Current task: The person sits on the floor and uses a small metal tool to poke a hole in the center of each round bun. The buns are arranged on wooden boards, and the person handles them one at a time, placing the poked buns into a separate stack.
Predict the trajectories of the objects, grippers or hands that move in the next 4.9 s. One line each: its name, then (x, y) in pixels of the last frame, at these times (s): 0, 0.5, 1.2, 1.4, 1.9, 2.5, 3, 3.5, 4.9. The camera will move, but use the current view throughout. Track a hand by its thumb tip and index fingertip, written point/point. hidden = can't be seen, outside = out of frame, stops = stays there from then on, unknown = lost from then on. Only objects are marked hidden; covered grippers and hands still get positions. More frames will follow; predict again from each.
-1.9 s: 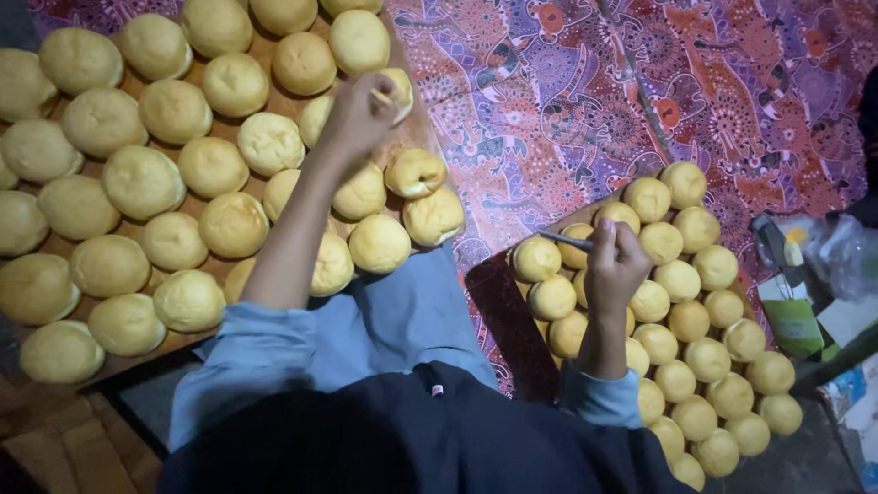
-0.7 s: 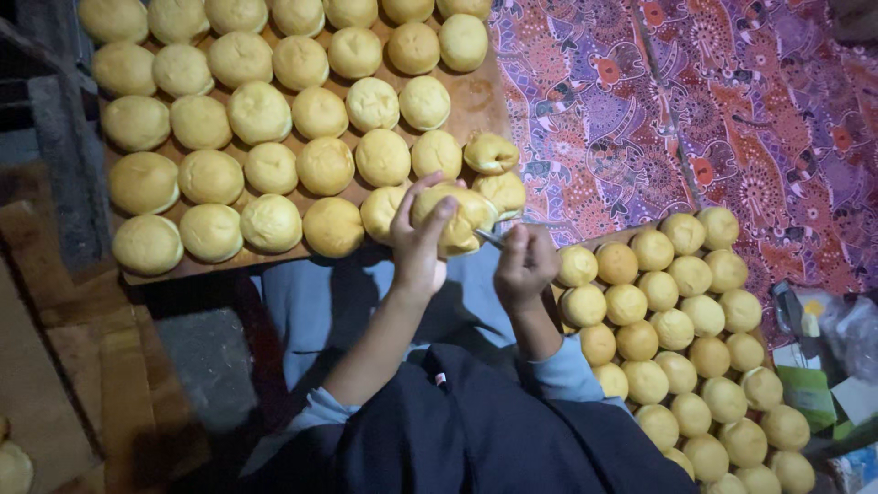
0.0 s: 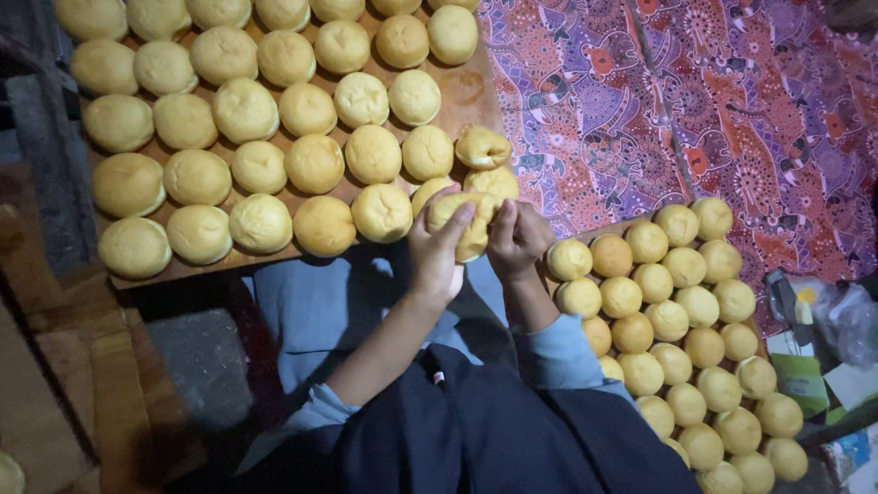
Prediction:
small metal poking tool: hidden hidden (590, 235) (587, 252) (609, 294) (547, 264) (406, 292) (423, 293) (450, 270)
round golden bun: (460, 224) (457, 224) (474, 201) (468, 191) (457, 113) (380, 208) (307, 280) (386, 257) outside
left hand: (467, 208)/(456, 186) (449, 203)/(454, 191) (477, 240)/(492, 173) (459, 230)/(480, 164) (439, 129)/(478, 101) (398, 234)/(372, 177) (313, 291)/(282, 264) (381, 287)/(342, 255) outside
right hand: (509, 201)/(500, 214) (498, 197)/(494, 209) (644, 209)/(623, 223) (638, 231)/(622, 254) (648, 281)/(633, 299) (576, 243)/(569, 261) (413, 261)/(405, 254) (420, 261)/(404, 253) (451, 246)/(437, 248)

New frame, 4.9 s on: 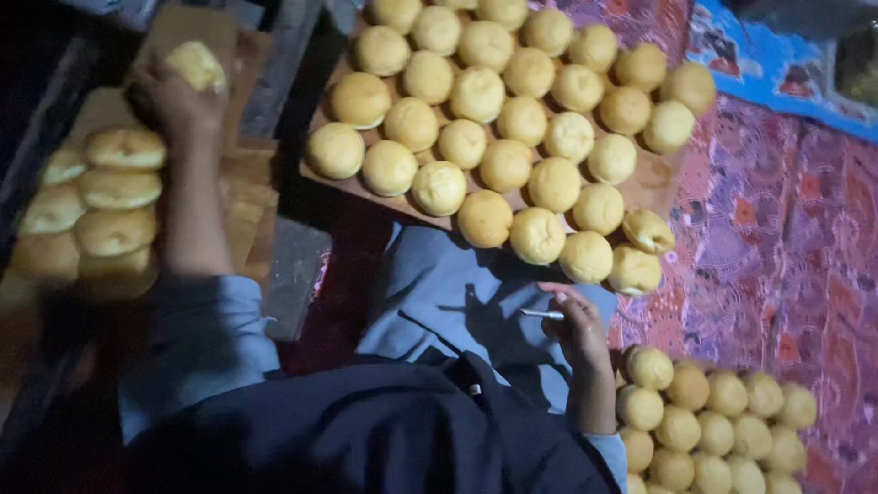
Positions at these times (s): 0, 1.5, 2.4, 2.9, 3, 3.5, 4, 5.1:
small metal poking tool: (543, 314) (646, 300) (624, 323) (667, 340) (676, 343) (719, 361) (715, 435) (649, 273)
round golden bun: (668, 126) (621, 264) (621, 307) (614, 303) (624, 297) (661, 196) (654, 200) (654, 200)
round golden bun: (687, 86) (687, 86) (687, 86) (687, 86) (687, 86) (687, 86) (689, 87) (670, 253)
left hand: (219, 56)/(143, 29) (607, 264)/(611, 222) (615, 299)/(621, 285) (609, 280)/(613, 273) (620, 277)/(619, 268) (618, 215)/(651, 195) (670, 112)/(669, 91) (632, 237)/(639, 222)
right hand: (558, 295)/(541, 288) (676, 321)/(668, 324) (646, 315)/(633, 322) (640, 295)/(633, 309) (653, 290)/(643, 306) (776, 374)/(745, 378) (762, 453)/(731, 451) (672, 263)/(661, 274)

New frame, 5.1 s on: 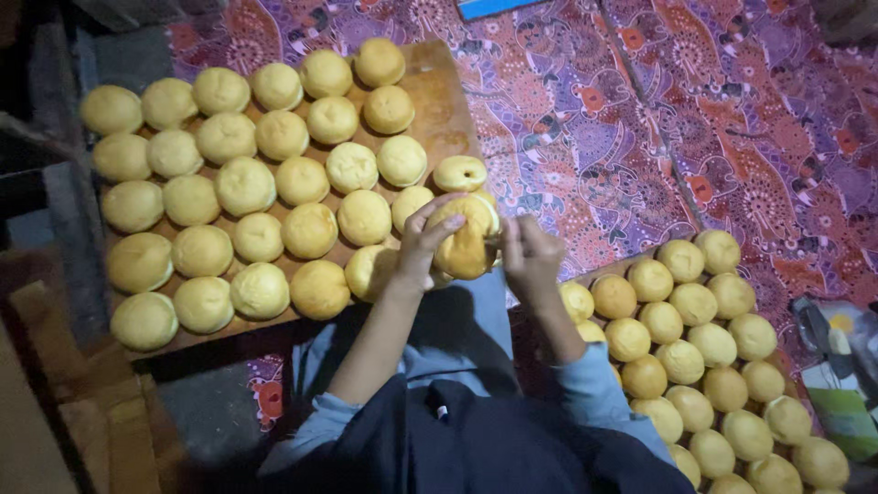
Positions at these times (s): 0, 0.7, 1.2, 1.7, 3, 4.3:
small metal poking tool: (495, 239) hidden hidden (600, 270) (474, 314) hidden
round golden bun: (464, 236) (474, 258) (489, 240) (456, 152) (454, 144) (454, 144)
round golden bun: (426, 259) (426, 259) (426, 259) (426, 259) (449, 305) (466, 296)
left hand: (460, 218)/(465, 197) (472, 236)/(475, 219) (485, 286)/(495, 211) (439, 172)/(475, 142) (454, 289)/(457, 266) (474, 329)/(464, 267)
right hand: (506, 219)/(506, 233) (511, 227)/(509, 243) (523, 214)/(524, 237) (644, 254)/(626, 269) (488, 295)/(490, 305) (486, 270)/(491, 281)

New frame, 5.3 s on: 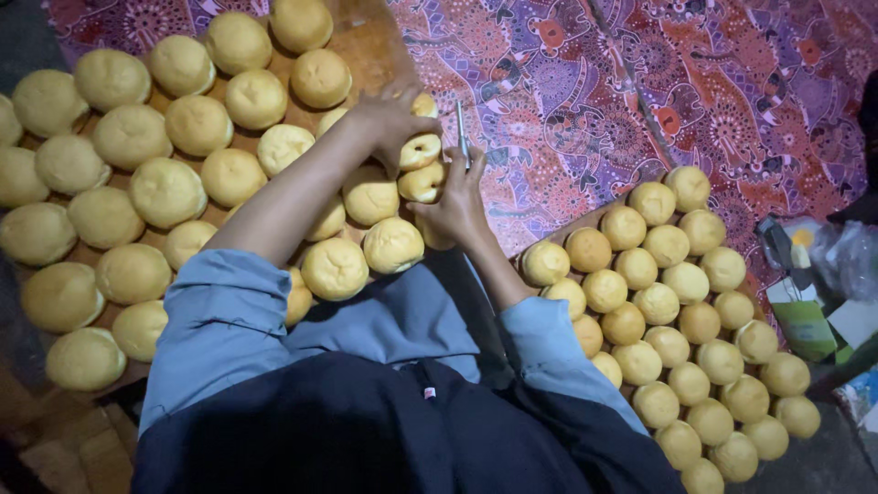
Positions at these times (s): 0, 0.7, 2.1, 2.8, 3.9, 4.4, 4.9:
small metal poking tool: (462, 134) (478, 147) (415, 265) (425, 284) hidden (524, 267) (463, 246)
round golden bun: (370, 195) (370, 195) (337, 269) (372, 282) (428, 267) (392, 204) (384, 212)
round golden bun: (333, 123) (333, 123) (333, 123) (333, 123) (333, 123) (333, 123) (361, 180)
left hand: (388, 178)/(442, 128) (356, 162)/(334, 169) (325, 264)/(316, 238) (343, 267)/(355, 242) (444, 301)/(428, 241) (393, 213)/(405, 173) (347, 176)/(327, 151)
right hand: (409, 206)/(452, 147) (444, 185)/(471, 159) (410, 272)/(417, 254) (451, 285)/(457, 285) (450, 234)/(455, 248) (561, 246)/(551, 255) (499, 232)/(493, 238)

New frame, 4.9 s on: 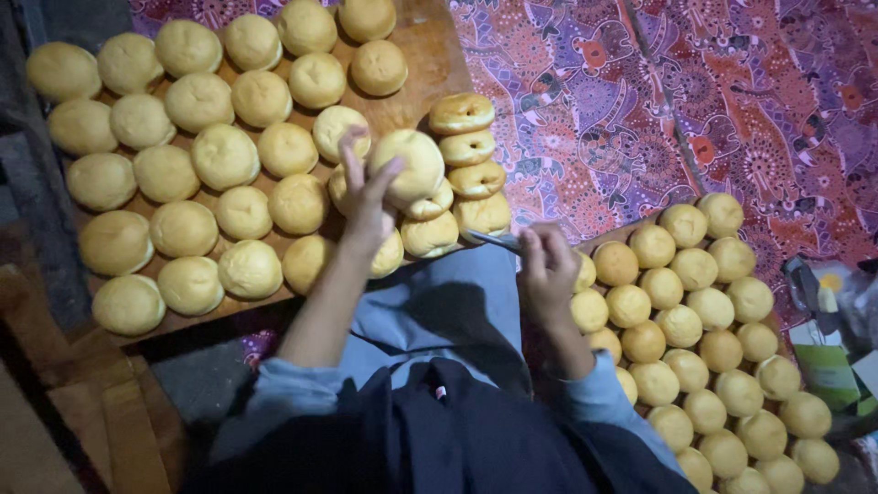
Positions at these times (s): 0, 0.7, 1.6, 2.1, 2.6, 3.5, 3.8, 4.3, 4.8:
small metal poking tool: (495, 242) hidden (528, 214) (584, 240) (557, 239) hidden hidden (516, 197) (610, 269)
round golden bun: (406, 166) (466, 251) (419, 157) stops
round golden bun: (377, 67) (377, 67) (377, 67) (377, 67) (396, 101) (471, 247) (462, 251) (424, 149) (403, 131)
left hand: (392, 162)/(374, 137) (471, 225)/(474, 209) (419, 181)/(430, 142) (383, 59)/(367, 47) (392, 86)/(370, 67) (477, 221)/(484, 205) (463, 213)/(467, 198) (416, 183)/(434, 123) (398, 80)/(400, 56)
right hand: (532, 232)/(526, 237) (506, 226)/(504, 243) (572, 194)/(556, 211) (625, 225)/(610, 243) (595, 225)/(581, 241) (514, 218)/(512, 231) (485, 214)/(488, 234) (558, 175)/(548, 192) (650, 254)/(633, 270)

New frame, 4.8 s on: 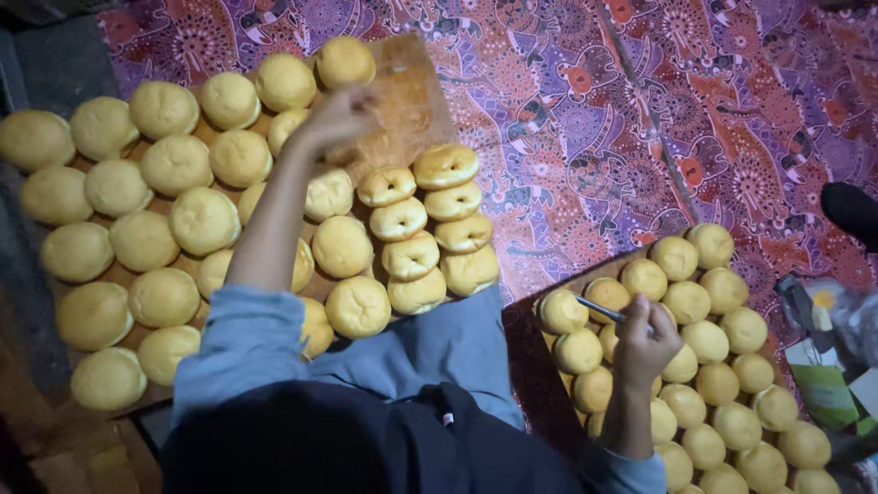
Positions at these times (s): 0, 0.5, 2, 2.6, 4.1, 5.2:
small metal poking tool: (602, 310) (548, 290) hidden (577, 286) (434, 349) (481, 330)
round golden bun: (346, 63) (394, 118) (452, 274) (385, 150) (378, 151) (378, 151)
round golden bun: (358, 306) (358, 306) (358, 306) (358, 306) (399, 352) (378, 285)
left hand: (382, 123)/(384, 97) (388, 114)/(370, 89) (455, 309)/(453, 241) (360, 160)/(409, 142) (404, 337)/(401, 305) (367, 311)/(396, 273)
right hand: (641, 296)/(625, 311) (578, 276)/(570, 290) (488, 249)/(490, 262) (615, 271)/(602, 286) (437, 322)/(436, 338) (514, 305)/(512, 319)

